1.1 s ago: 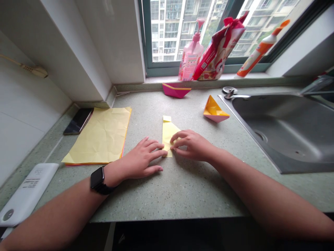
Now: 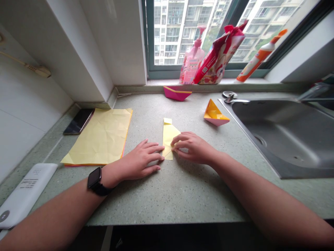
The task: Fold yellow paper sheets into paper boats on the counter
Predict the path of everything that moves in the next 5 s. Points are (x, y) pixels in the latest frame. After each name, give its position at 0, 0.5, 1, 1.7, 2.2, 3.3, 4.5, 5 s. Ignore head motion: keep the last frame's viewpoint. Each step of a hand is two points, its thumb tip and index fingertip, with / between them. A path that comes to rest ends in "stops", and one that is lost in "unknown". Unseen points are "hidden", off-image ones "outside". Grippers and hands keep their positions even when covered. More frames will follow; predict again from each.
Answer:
folded yellow paper: (170, 137) (173, 143) (177, 146) (183, 142) (175, 137) (170, 140) stops
left hand: (159, 168)/(164, 164) (159, 169)/(164, 168) (159, 178)/(170, 173) (160, 175)/(173, 167) (157, 158)/(166, 155) (157, 156)/(157, 158) (155, 160)/(164, 161) (157, 161)/(164, 162)
right hand: (175, 151)/(172, 153) (182, 137)/(177, 128) (179, 136)/(177, 127) (182, 131)/(182, 127) (172, 154)/(168, 148) (173, 156)/(167, 151) (170, 162)/(161, 160) (170, 161)/(162, 161)

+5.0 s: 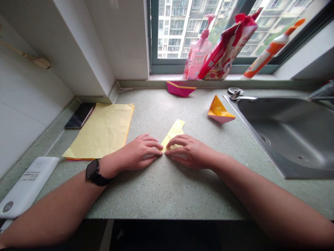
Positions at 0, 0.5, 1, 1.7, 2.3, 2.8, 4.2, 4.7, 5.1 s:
left hand: (158, 157)/(165, 159) (158, 158)/(166, 157) (160, 160)/(168, 158) (161, 160)/(167, 157) (159, 158)/(163, 159) (158, 158)/(163, 159) (158, 163)/(164, 159) (159, 165)/(167, 157) (156, 159)/(158, 162)

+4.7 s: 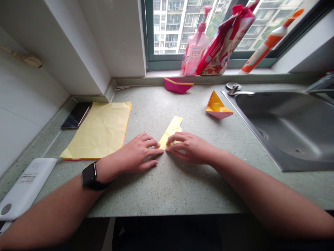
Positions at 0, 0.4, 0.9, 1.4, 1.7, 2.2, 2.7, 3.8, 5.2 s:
folded yellow paper: (171, 132) (171, 132) (170, 134) (170, 133) (164, 138) (159, 140) (159, 140) (153, 136) (154, 136)
left hand: (158, 163)/(165, 154) (154, 157)/(157, 159) (155, 155)/(152, 157) (157, 159)/(164, 150) (151, 146)/(152, 141) (150, 143)/(150, 131) (156, 150)/(161, 150) (159, 157)/(169, 152) (161, 162)/(168, 153)
right hand: (171, 152)/(166, 154) (172, 152)/(166, 154) (174, 151)/(165, 151) (179, 141)/(169, 139) (173, 151)/(165, 145) (175, 145)/(168, 145) (172, 155)/(161, 145) (171, 147)/(173, 146) (186, 148)/(182, 153)

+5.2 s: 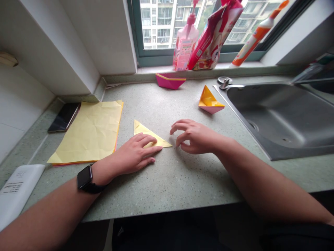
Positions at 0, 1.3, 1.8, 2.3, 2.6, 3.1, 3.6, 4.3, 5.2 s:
folded yellow paper: (147, 135) (147, 135) (146, 134) (146, 134) (147, 134) (147, 134) (147, 134) (147, 139) (159, 149)
left hand: (156, 160)/(162, 150) (157, 158)/(157, 154) (157, 160)/(163, 150) (157, 160)/(161, 151) (158, 160)/(161, 150) (161, 161)/(166, 149) (156, 156)/(160, 153) (142, 137)/(143, 127) (152, 154)/(156, 143)
right hand: (180, 144)/(176, 149) (173, 145)/(169, 149) (173, 146)/(166, 149) (175, 147)/(169, 151) (178, 145)/(173, 151) (174, 147)/(166, 150) (170, 148)/(169, 152) (168, 147)/(170, 150) (165, 144)/(161, 141)

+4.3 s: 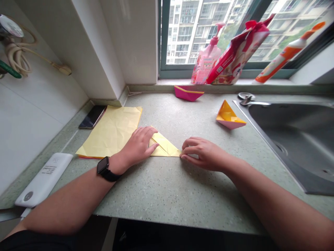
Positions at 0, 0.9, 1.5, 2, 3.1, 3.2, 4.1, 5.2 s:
folded yellow paper: (162, 146) (172, 157) (171, 157) (172, 149) (174, 150) (174, 150) (174, 148) (169, 143)
left hand: (157, 143)/(159, 134) (165, 162)/(169, 151) (167, 159)/(176, 144) (172, 163)/(180, 143) (170, 160)/(167, 151) (170, 161)/(168, 150) (163, 150)/(172, 139) (162, 146)/(167, 132)
right hand: (182, 157)/(183, 161) (179, 153)/(174, 150) (178, 151)/(176, 137) (177, 156)/(174, 143) (175, 156)/(167, 149) (177, 153)/(169, 145) (176, 151)/(170, 148) (169, 152)/(173, 131)

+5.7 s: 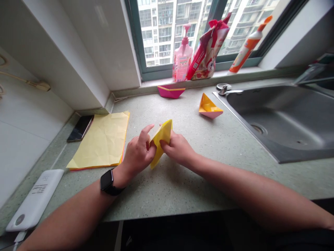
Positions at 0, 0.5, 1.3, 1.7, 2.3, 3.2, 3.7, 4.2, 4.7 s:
folded yellow paper: (160, 141) (159, 142) (162, 142) (163, 143) (168, 142) (168, 159) (165, 155) (156, 142) (163, 145)
left hand: (151, 143)/(154, 126) (147, 140)/(150, 125) (151, 143)/(154, 129) (151, 141)/(156, 134) (156, 145)/(159, 140) (155, 140)/(161, 141) (153, 138)/(158, 142) (145, 131)/(148, 134) (161, 153)/(165, 145)
right hand: (160, 142)/(156, 137) (166, 141)/(158, 133) (165, 136)/(165, 141) (169, 133)/(161, 132) (174, 135)/(167, 130) (165, 146)/(159, 142) (165, 147)/(160, 136) (165, 138)/(165, 135) (171, 138)/(170, 130)

